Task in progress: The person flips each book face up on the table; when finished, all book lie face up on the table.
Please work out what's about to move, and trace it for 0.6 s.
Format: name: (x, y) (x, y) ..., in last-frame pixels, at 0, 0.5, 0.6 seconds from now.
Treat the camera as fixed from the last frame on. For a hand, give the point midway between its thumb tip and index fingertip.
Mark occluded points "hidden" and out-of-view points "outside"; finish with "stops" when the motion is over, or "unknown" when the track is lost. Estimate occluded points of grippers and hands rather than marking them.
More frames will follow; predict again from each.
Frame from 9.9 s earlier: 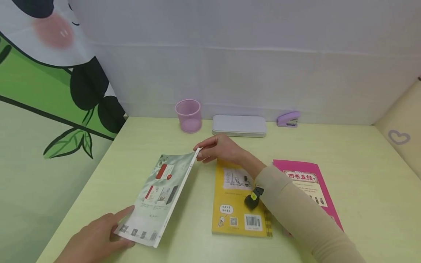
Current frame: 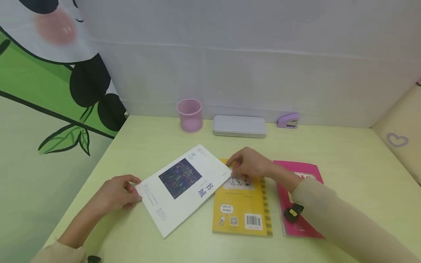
right hand: (223, 171) (216, 165) unknown

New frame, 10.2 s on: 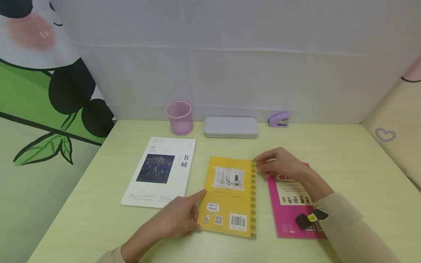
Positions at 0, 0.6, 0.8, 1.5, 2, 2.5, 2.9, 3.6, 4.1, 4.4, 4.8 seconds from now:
yellow cartoon book: (228, 195) (228, 195) (229, 196) (229, 197) (228, 194) (227, 193) (227, 191) (226, 180) (224, 171) (222, 170) (220, 170)
left hand: (198, 209) (197, 210) (198, 210) (199, 212) (200, 212) (201, 213) (199, 212) (188, 209) (184, 198) (182, 190) (178, 179)
right hand: (250, 165) (248, 162) (248, 163) (249, 163) (248, 162) (248, 162) (249, 161) (252, 154) (253, 149) stops

